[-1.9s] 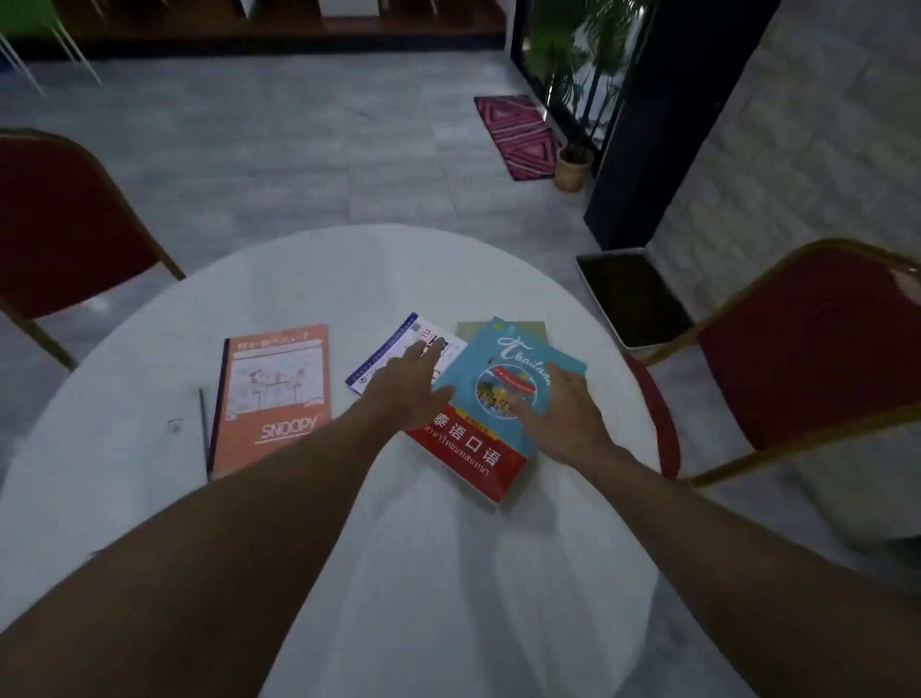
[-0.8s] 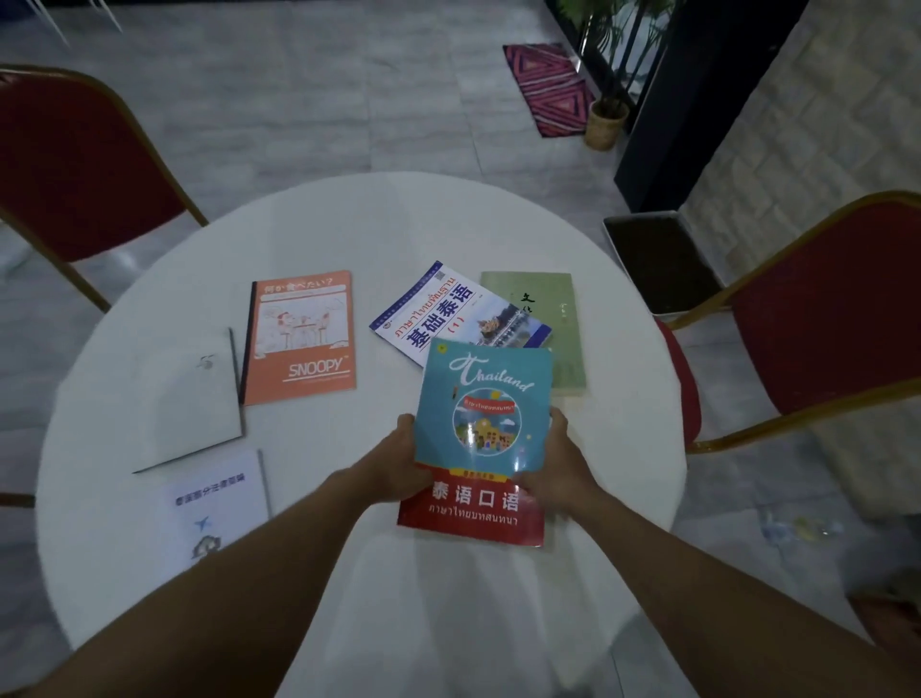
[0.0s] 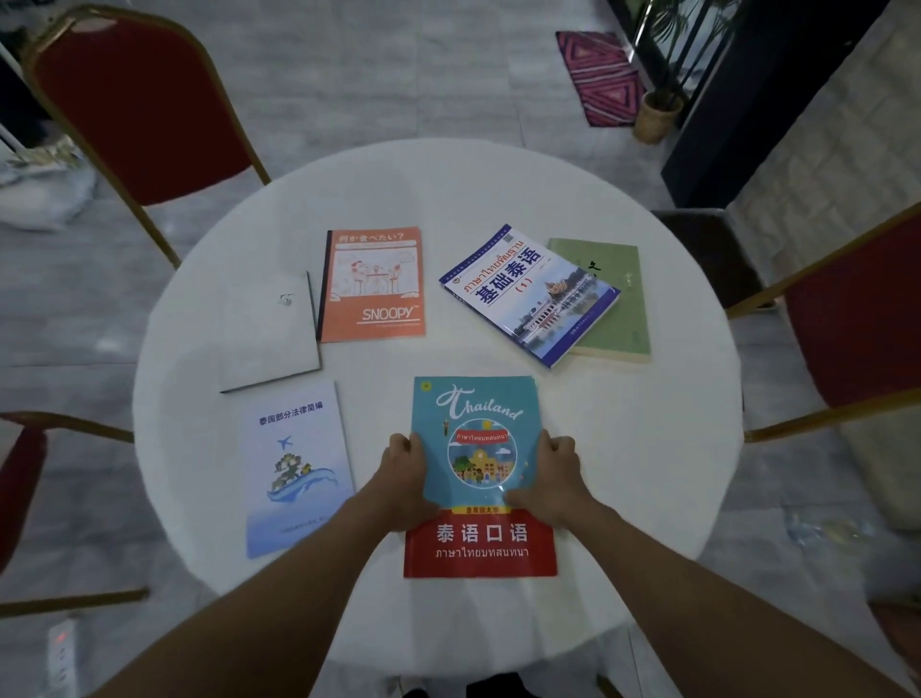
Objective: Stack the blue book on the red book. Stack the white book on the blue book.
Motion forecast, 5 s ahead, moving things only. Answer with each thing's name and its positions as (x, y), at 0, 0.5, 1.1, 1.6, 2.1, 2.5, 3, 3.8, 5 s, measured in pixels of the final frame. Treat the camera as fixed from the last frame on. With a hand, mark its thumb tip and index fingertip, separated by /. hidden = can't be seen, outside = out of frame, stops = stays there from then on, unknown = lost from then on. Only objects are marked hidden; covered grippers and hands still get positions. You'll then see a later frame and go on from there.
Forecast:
teal and red Thailand book: (478, 472) (476, 480) (472, 542) (472, 542) (472, 542) (472, 542) (472, 542) (472, 542) hidden
white and blue Thai textbook: (528, 294) (528, 294) (530, 285) (522, 301) (517, 339) (486, 432) (476, 474) (480, 477) (485, 481)
left hand: (448, 504)/(419, 427) (454, 494)/(424, 416) (531, 336)/(503, 313) (519, 330)/(484, 308) (489, 358)/(477, 320) (467, 456)/(452, 402) (438, 502)/(410, 457) (445, 504)/(417, 451) (403, 322)/(375, 285)
right hand: (500, 493)/(529, 444) (504, 474)/(547, 423) (569, 307)/(590, 281) (556, 339)/(581, 309) (543, 349)/(563, 345) (525, 459)/(537, 442) (515, 496)/(542, 454) (506, 490)/(537, 461) (467, 319)/(502, 290)

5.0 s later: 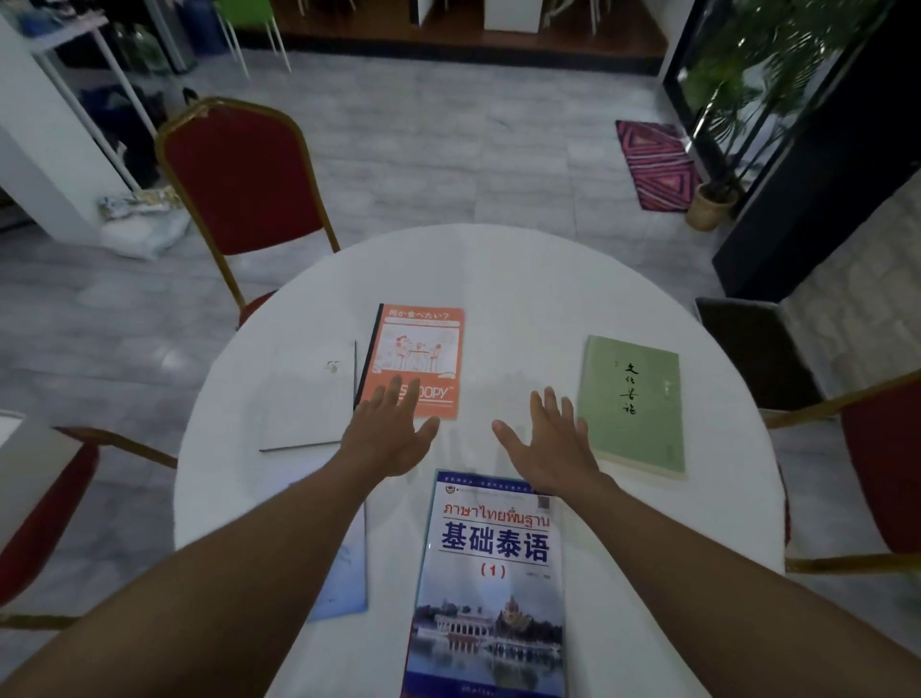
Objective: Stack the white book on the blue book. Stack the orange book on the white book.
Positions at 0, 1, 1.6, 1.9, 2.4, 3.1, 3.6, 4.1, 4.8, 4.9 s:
orange Snoopy notebook: (414, 358) (415, 359) (440, 376) (445, 365) (471, 422) (490, 571) (492, 576) (558, 583) (577, 584) (577, 584)
left hand: (436, 416)/(415, 375) (390, 379)/(374, 365) (405, 381)/(395, 368) (417, 362)/(405, 345) (428, 422)/(428, 412) (444, 571)/(432, 536) (452, 583)/(435, 545) (518, 582)/(501, 543) (567, 475)/(538, 447) (576, 454)/(549, 429)
right hand: (498, 421)/(536, 391) (432, 406)/(437, 387) (452, 424)/(476, 395) (460, 390)/(477, 386) (503, 447)/(519, 437) (532, 592)/(556, 557) (524, 592)/(548, 556) (605, 587)/(622, 564) (650, 487)/(681, 484) (653, 467)/(679, 465)

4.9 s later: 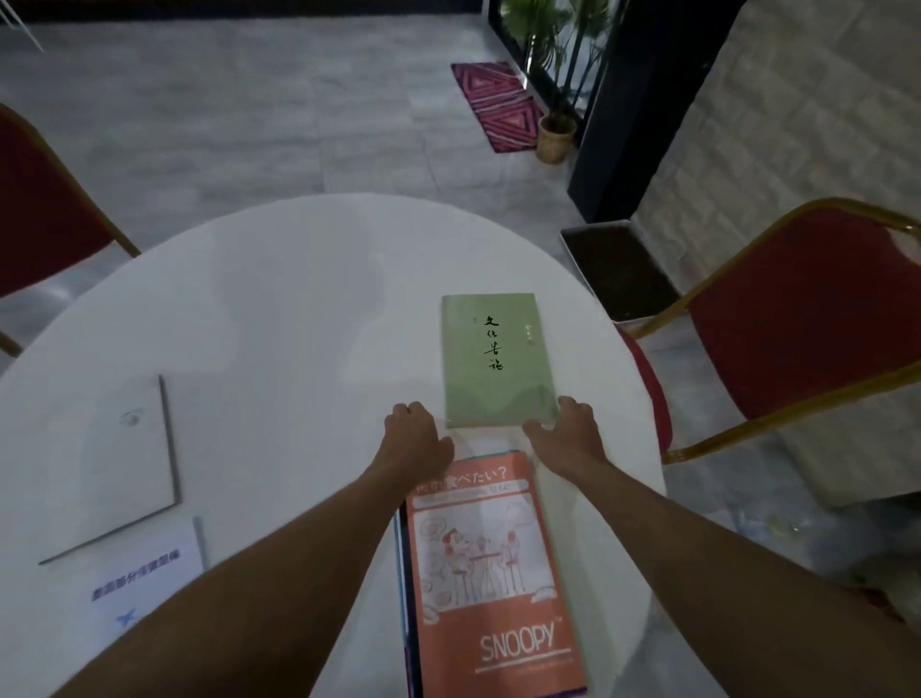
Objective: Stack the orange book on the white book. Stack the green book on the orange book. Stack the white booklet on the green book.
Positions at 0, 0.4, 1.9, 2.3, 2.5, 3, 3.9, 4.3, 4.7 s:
green book: (497, 357) (492, 356) (284, 498) (278, 535) (272, 539) (285, 587) stops
white booklet: (106, 463) (106, 463) (106, 463) (106, 463) (106, 463) (106, 463) (115, 445) (220, 420) (292, 504)
light blue illustrated booklet: (141, 587) (141, 587) (141, 587) (141, 587) (141, 587) (141, 587) (73, 662) (32, 678) (93, 629)
left hand: (446, 433)/(414, 414) (466, 394)/(448, 388) (241, 564)/(225, 544) (217, 604)/(208, 571) (194, 566)/(169, 547) (151, 595)/(58, 608) (79, 606)/(48, 598) (22, 613)/outside (60, 564)/(33, 556)
right hand: (525, 422)/(552, 410) (512, 392)/(538, 391) (349, 540)/(363, 525) (336, 563)/(354, 546) (301, 523)/(323, 484) (146, 499)/(187, 458) (145, 464)/(148, 446) (246, 450)/(258, 410) (329, 527)/(342, 489)

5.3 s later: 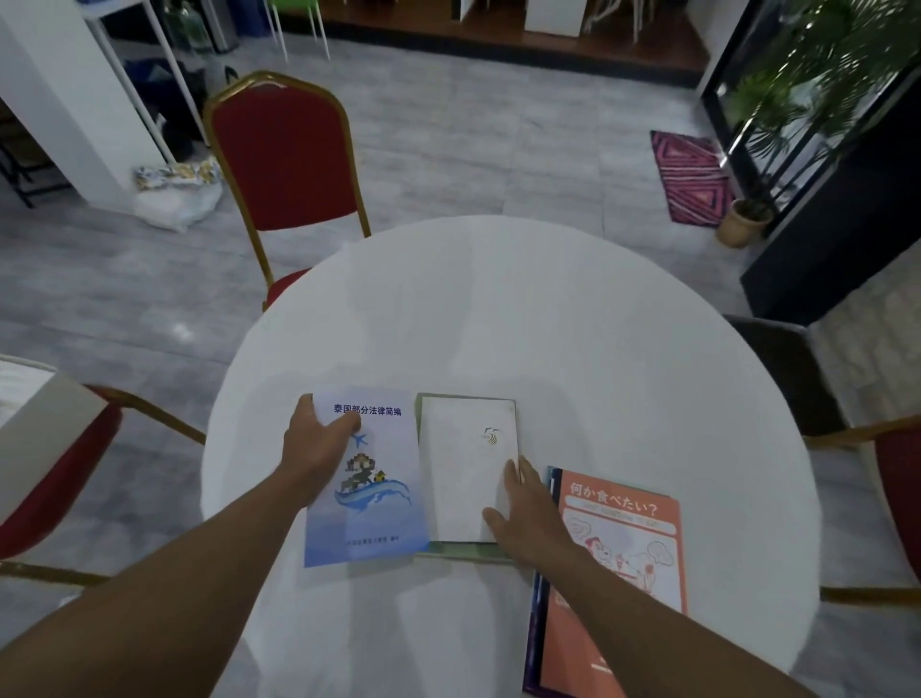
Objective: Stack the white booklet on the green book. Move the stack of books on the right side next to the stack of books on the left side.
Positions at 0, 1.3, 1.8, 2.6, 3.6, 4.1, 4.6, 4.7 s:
orange Snoopy notebook: (616, 576) (616, 576) (616, 576) (616, 576) (597, 588) (606, 593) (631, 502) (630, 507)
light blue illustrated booklet: (364, 475) (461, 466) (462, 469) (441, 486) (419, 525) stops
left hand: (355, 420)/(336, 409) (428, 446)/(419, 424) (429, 451)/(408, 423) (409, 472)/(391, 441) (571, 545)/(537, 529) (588, 551)/(557, 526) (597, 486)/(600, 452) (596, 487)/(594, 449)
right hand: (487, 504)/(512, 459) (489, 474)/(521, 445) (489, 478)/(517, 448) (472, 498)/(492, 486) (633, 566)/(688, 544) (642, 581)/(679, 570) (676, 509)/(697, 477) (675, 517)/(702, 483)

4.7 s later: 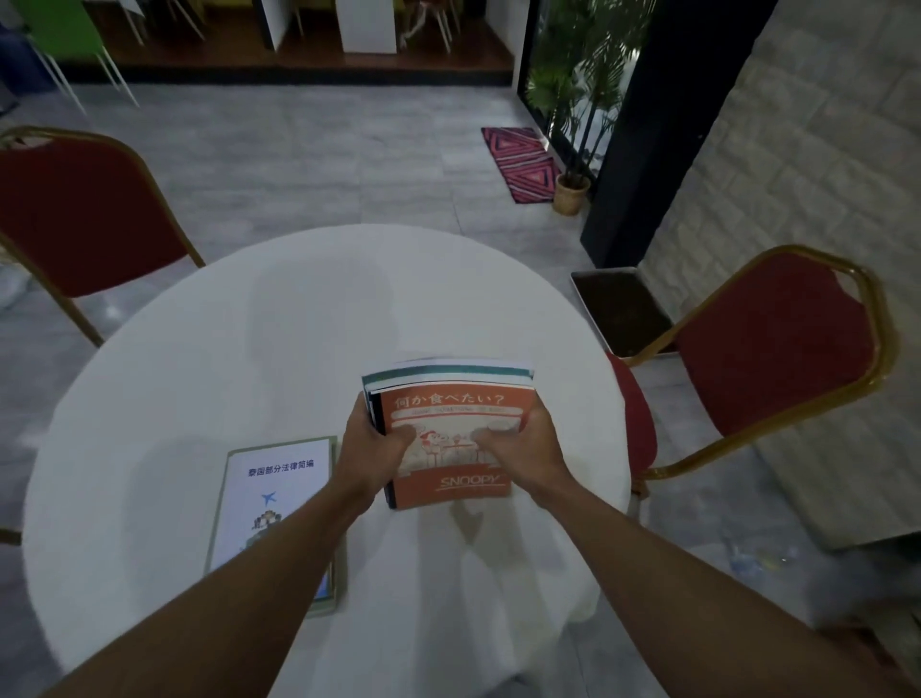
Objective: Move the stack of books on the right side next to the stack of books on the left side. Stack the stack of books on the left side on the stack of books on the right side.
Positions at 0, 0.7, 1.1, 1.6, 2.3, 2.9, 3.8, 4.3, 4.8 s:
orange Snoopy notebook: (452, 440) (452, 447) (451, 446) (452, 444) (463, 493) (460, 535) stops
green book: (282, 442) (282, 442) (282, 442) (282, 442) (282, 442) (282, 442) (282, 442) (273, 528) (274, 389)
light blue illustrated booklet: (271, 518) (271, 518) (271, 518) (271, 518) (271, 518) (271, 518) (271, 518) (269, 524) (250, 456)
left hand: (410, 431)/(401, 400) (400, 461)/(397, 418) (395, 457)/(393, 416) (398, 455)/(393, 411) (413, 477)/(407, 465) (416, 516)/(406, 511) (265, 497)/(240, 489) (238, 523)/(231, 532) (223, 459)/(204, 434)
right hand: (475, 433)/(489, 400) (480, 449)/(493, 420) (484, 452)/(492, 423) (480, 449)/(494, 416) (498, 474)/(505, 462) (488, 513)/(506, 500) (354, 489)/(384, 471) (289, 535)/(325, 518) (280, 483)/(327, 428)

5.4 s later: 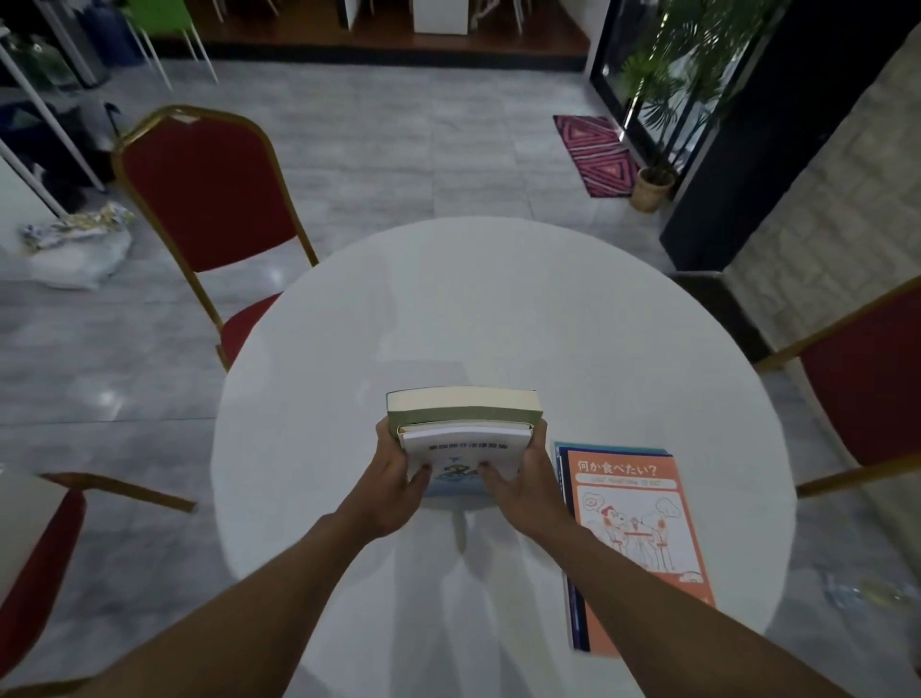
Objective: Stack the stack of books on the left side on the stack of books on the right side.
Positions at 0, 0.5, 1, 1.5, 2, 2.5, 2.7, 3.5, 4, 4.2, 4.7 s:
orange Snoopy notebook: (636, 544) (636, 544) (636, 544) (636, 544) (636, 544) (636, 544) (644, 553) (637, 547) (614, 450) (584, 387) (519, 339)
green book: (465, 407) (470, 415) (474, 373) (461, 438) stops
light blue illustrated booklet: (462, 458) (467, 463) (470, 462) (464, 524) (462, 528) (444, 517) stops
left hand: (425, 464)/(416, 410) (428, 467)/(424, 410) (429, 463)/(427, 424) (425, 517)/(412, 506) (430, 510)/(396, 466) (563, 492)/(536, 474) (600, 513)/(568, 503) (596, 527)/(567, 507) (569, 433)/(556, 426) (542, 374)/(527, 366) (487, 330)/(474, 325)
right hand: (487, 463)/(508, 416) (489, 470)/(512, 422) (495, 462)/(522, 430) (485, 512)/(511, 506) (484, 508)/(516, 505) (607, 489)/(638, 469) (641, 513)/(688, 494) (657, 540)/(690, 528) (651, 450)/(652, 429) (618, 391)/(619, 371) (545, 332)/(551, 321)

